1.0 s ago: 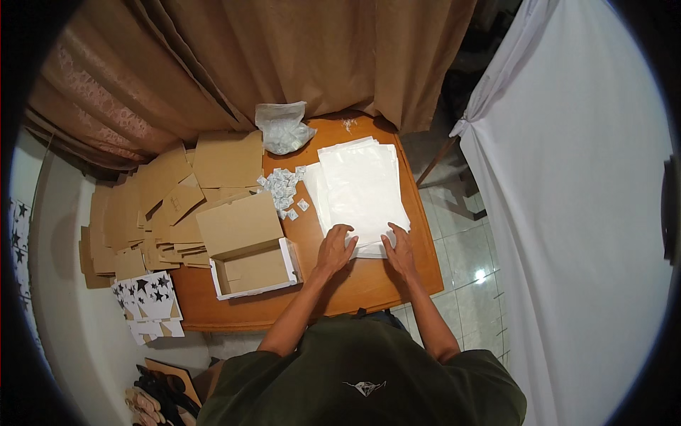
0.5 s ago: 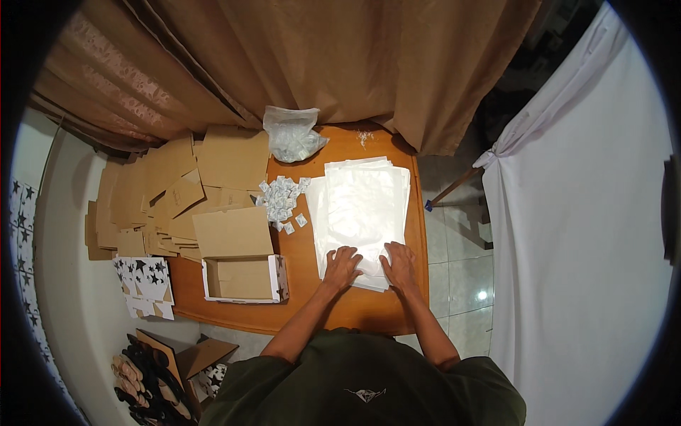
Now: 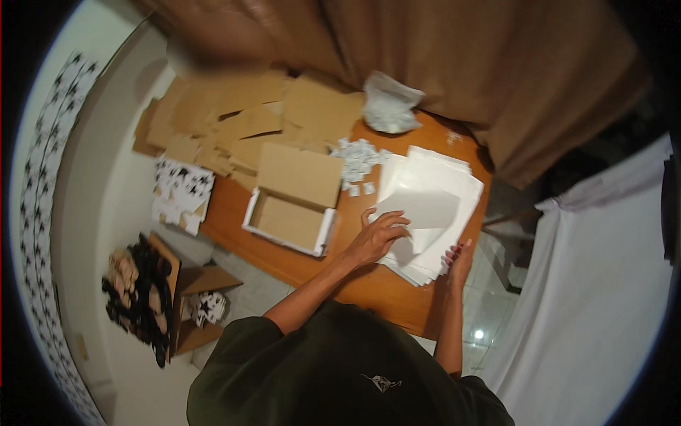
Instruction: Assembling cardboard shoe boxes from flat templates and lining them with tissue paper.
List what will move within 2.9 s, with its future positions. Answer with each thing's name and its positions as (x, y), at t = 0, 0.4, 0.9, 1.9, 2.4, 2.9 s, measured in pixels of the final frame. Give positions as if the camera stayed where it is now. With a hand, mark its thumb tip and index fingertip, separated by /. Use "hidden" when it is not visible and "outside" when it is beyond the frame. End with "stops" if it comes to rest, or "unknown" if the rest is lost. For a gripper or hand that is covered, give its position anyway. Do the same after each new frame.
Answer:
white tissue paper sheet: (422, 220) (367, 238) (291, 226) (284, 219) (298, 223) (299, 230)
left hand: (396, 240)/(403, 240) (302, 255)/(315, 260) (238, 210)/(243, 195) (266, 218)/(267, 205) (288, 235)/(297, 213) (285, 244)/(302, 212)
right hand: (466, 241)/(454, 243) (427, 226)/(407, 217) (355, 228)/(360, 217) (319, 233)/(319, 217) (317, 237)/(314, 212) (318, 247)/(314, 214)

